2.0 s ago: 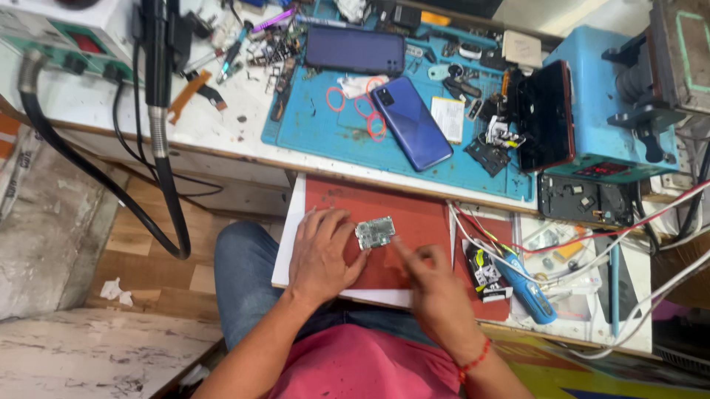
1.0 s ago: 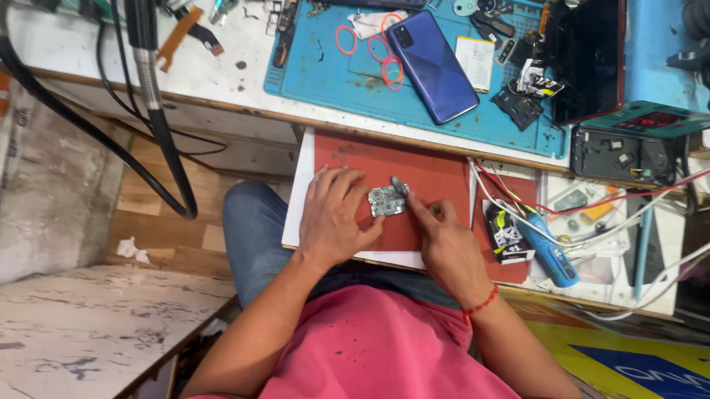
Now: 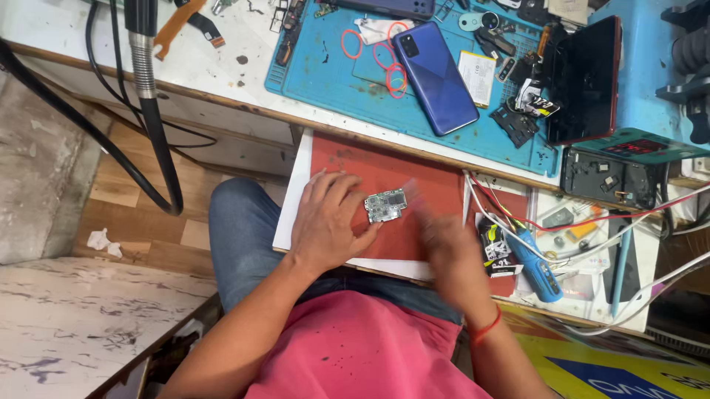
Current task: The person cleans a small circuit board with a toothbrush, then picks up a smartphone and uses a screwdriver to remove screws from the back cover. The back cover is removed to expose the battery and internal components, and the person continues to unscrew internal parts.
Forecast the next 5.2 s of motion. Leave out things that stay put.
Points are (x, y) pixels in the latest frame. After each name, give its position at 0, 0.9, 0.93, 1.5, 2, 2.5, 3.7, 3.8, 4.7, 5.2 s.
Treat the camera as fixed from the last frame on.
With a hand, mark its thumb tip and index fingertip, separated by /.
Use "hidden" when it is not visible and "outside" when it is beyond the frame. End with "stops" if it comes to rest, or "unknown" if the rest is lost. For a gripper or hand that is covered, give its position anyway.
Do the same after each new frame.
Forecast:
purple and teal toothbrush: (427, 216) (438, 200) (449, 183) (461, 132) hidden hidden hidden (408, 210) hidden hidden
right hand: (432, 238)/(424, 207) (438, 211)/(434, 183) (449, 200)/(447, 172) (465, 112)/(465, 86) (401, 245)/(387, 211) (399, 243)/(386, 215) (412, 240)/(390, 209) (415, 236)/(396, 205) (408, 238)/(396, 210) (421, 238)/(402, 205)

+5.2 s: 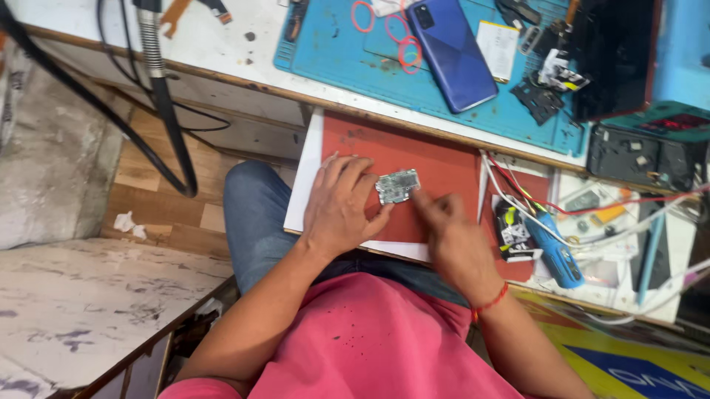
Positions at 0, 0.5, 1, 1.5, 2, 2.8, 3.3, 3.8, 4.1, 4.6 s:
small green circuit board: (397, 186) (401, 186) (401, 188) (401, 190) (401, 191) (402, 189) (406, 189) (406, 187) (403, 173) (401, 163)
purple and teal toothbrush: hidden hidden (475, 199) hidden hidden hidden (431, 207) (461, 202) (478, 216) (478, 216)
left hand: (389, 207)/(376, 177) (390, 208)/(378, 177) (388, 211)/(377, 180) (390, 211)/(380, 180) (391, 212)/(379, 181) (391, 211)/(379, 183) (395, 211)/(385, 181) (401, 215)/(389, 178) (391, 189)/(383, 168) (399, 192)/(393, 169)
right hand: (435, 224)/(416, 190) (435, 226)/(413, 190) (457, 201)/(457, 168) (430, 235)/(413, 200) (443, 231)/(421, 196) (439, 230)/(420, 194) (447, 230)/(426, 197) (462, 222)/(454, 192) (468, 126)/(494, 88) (442, 98)/(499, 47)

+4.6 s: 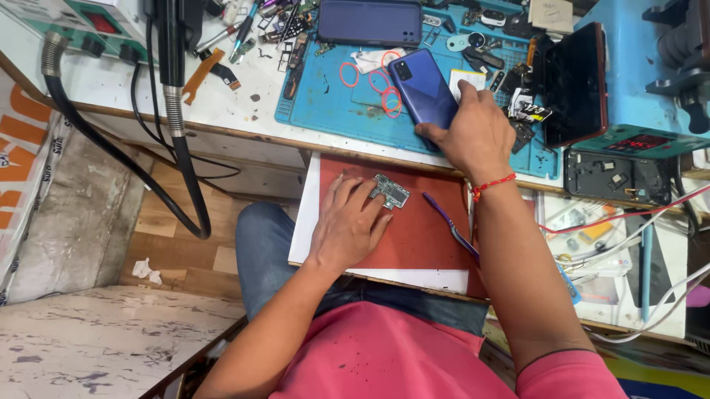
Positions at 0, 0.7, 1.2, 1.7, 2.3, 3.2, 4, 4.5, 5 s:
purple and teal toothbrush: (453, 227) (453, 227) (453, 227) (453, 227) (453, 227) (453, 227) (453, 227) (453, 227) (484, 232)
blue smartphone: (427, 98) (391, 240) (371, 209) (372, 209) (368, 204) (359, 222) (365, 207) (365, 213) (360, 208)
left hand: (389, 218)/(382, 197) (398, 257)/(403, 210) (399, 222)/(374, 199) (410, 225)/(376, 202) (413, 225)/(377, 196) (412, 236)/(359, 208) (416, 223)/(372, 199) (394, 245)/(374, 198) (386, 240)/(371, 194)
right hand: (422, 132)/(467, 85) (427, 231)/(411, 218) (417, 256)/(412, 251) (417, 248)/(415, 244) (414, 247)/(411, 240) (416, 251)/(424, 247) (415, 251)/(421, 249) (476, 271)/(486, 260) (466, 263)/(462, 248)

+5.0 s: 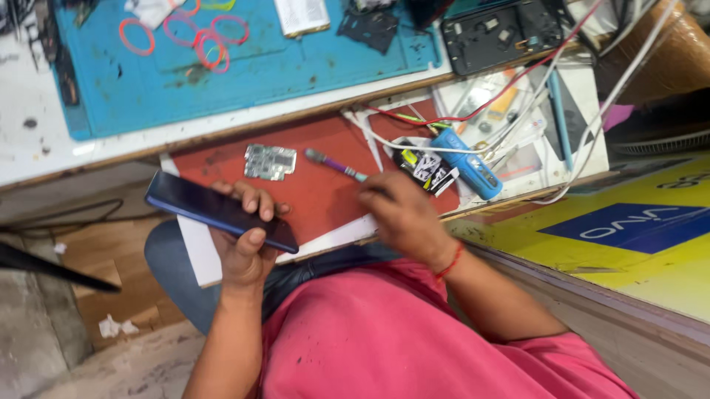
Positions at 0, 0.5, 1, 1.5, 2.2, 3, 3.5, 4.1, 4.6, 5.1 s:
blue smartphone: (220, 211) (227, 209) (238, 213) (231, 204) (215, 219) (225, 217) stops
thin metal tweezers: hidden hidden (537, 151) (443, 166) (394, 191) (321, 228) (318, 230) (295, 246) (294, 241) (301, 232)
left hand: (264, 233)/(229, 188) (271, 233)/(231, 189) (285, 235)/(243, 191) (276, 215)/(232, 184) (256, 225)/(217, 194) (259, 212)/(221, 199) (258, 213)/(222, 200) (265, 214)/(224, 205) (264, 209)/(222, 195) (266, 205)/(226, 195)
right hand: (375, 208)/(361, 197) (524, 142)/(531, 138) (518, 163)/(540, 151) (456, 182)/(443, 176) (323, 213)/(321, 206) (316, 226)/(327, 216) (315, 226)/(327, 217) (302, 235)/(311, 238) (297, 231)/(306, 236) (302, 228)/(314, 227)

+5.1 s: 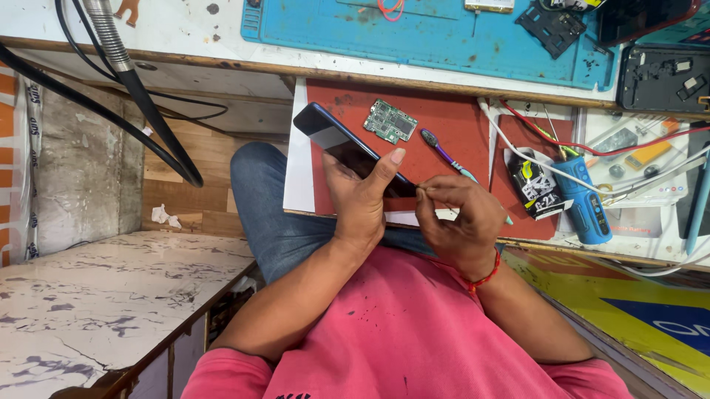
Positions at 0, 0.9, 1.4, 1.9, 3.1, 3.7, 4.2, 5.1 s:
small green circuit board: (389, 122) (389, 122) (389, 122) (389, 122) (389, 122) (389, 122) (383, 119) (419, 29)
purple and teal toothbrush: (464, 173) (464, 173) (464, 173) (464, 173) (464, 173) (419, 128) (402, 116) (507, 32)
blue smartphone: (353, 151) (366, 147) (343, 115) outside outside (373, 123) (303, 141) (341, 146)
thin metal tweezers: (439, 188) (452, 180) (482, 149) hidden (479, 116) stops
left hand: (398, 153)/(361, 131) (405, 156)/(378, 146) (387, 130)/(352, 103) (424, 9)/outside outside (371, 120)/(385, 101) (286, 147)/(331, 111) (336, 140)/(349, 120)
right hand: (418, 189)/(434, 192) (431, 183)/(438, 180) (459, 162)/(479, 147) (418, 56)/(408, 32) (434, 17)/(438, 11) (415, 169)/(418, 152) (402, 139)/(415, 118) (472, 46)/(486, 13)

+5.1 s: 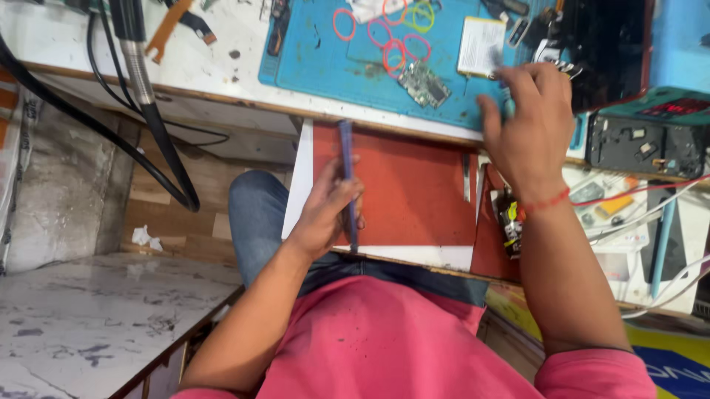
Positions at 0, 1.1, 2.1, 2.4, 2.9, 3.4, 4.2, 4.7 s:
purple and teal toothbrush: (506, 102) (507, 124) stops
blue smartphone: (349, 186) (372, 201) (395, 189) (431, 217) (429, 212) (426, 209) (426, 212) (422, 215)
thin metal tweezers: (466, 177) (475, 178) (486, 77) stops
left hand: (348, 182)/(358, 162) (368, 185)/(386, 173) (391, 171)/(393, 174) (441, 201)/(436, 207) (443, 197)/(432, 201) (441, 192)/(433, 205) (443, 196)/(437, 208) (444, 206)/(425, 209)
right hand: (477, 112)/(491, 86) (474, 196)/(483, 194) (419, 243)/(415, 232) (427, 256)/(425, 259) (429, 253)/(421, 258) (430, 247)/(417, 250) (427, 245)/(421, 245) (452, 208)/(455, 199)

